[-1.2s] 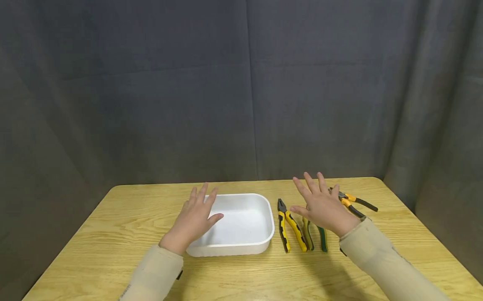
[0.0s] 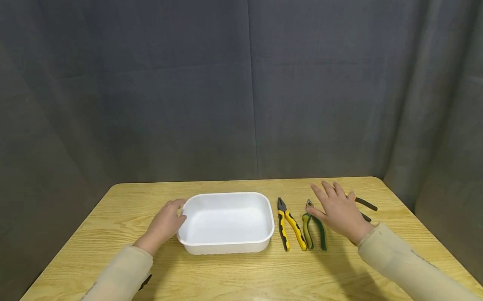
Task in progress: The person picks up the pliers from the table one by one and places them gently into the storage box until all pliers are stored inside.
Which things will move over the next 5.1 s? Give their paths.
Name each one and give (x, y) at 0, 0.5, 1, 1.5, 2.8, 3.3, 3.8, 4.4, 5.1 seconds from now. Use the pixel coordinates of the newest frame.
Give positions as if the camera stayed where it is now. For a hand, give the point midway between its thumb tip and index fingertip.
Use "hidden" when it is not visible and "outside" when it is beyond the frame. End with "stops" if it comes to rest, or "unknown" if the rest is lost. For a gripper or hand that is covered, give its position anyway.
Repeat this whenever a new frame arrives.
right hand: (306, 194) (313, 200) (321, 202) (326, 203) (340, 201) stops

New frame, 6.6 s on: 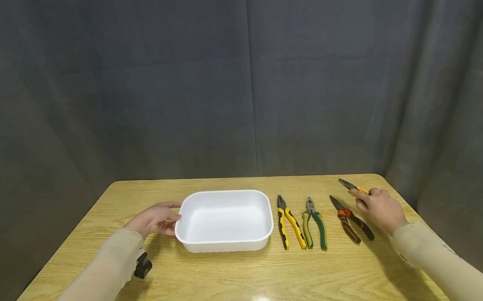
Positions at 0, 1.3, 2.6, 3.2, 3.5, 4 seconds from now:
orange and black combination pliers: (361, 192) (339, 193) (320, 196) (311, 197) (304, 198) (295, 199)
right hand: (348, 194) (328, 199) (311, 201) (300, 202) (297, 203) (290, 205)

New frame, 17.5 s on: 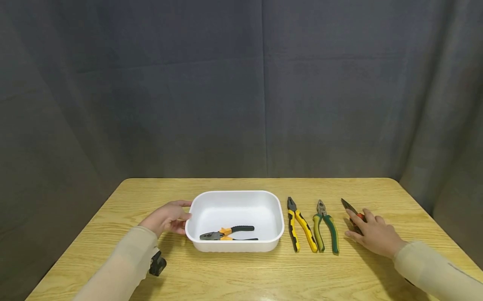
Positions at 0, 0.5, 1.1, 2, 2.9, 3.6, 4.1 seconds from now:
red and black needle-nose pliers: (359, 220) (360, 220) (360, 220) (362, 218) (360, 207) (351, 201) (344, 196)
right hand: (341, 217) (341, 217) (341, 218) (347, 215) (347, 208) (339, 203) (333, 200)

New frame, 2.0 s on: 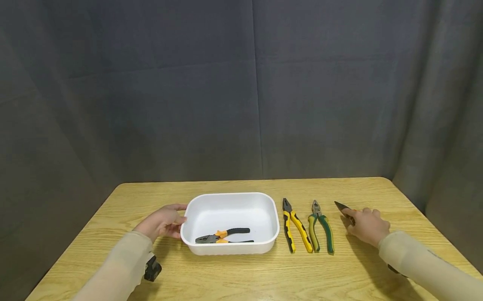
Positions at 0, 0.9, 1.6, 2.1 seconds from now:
red and black needle-nose pliers: (356, 217) (353, 206) (344, 200) (338, 196)
right hand: (342, 215) (342, 208) (334, 203) (327, 200)

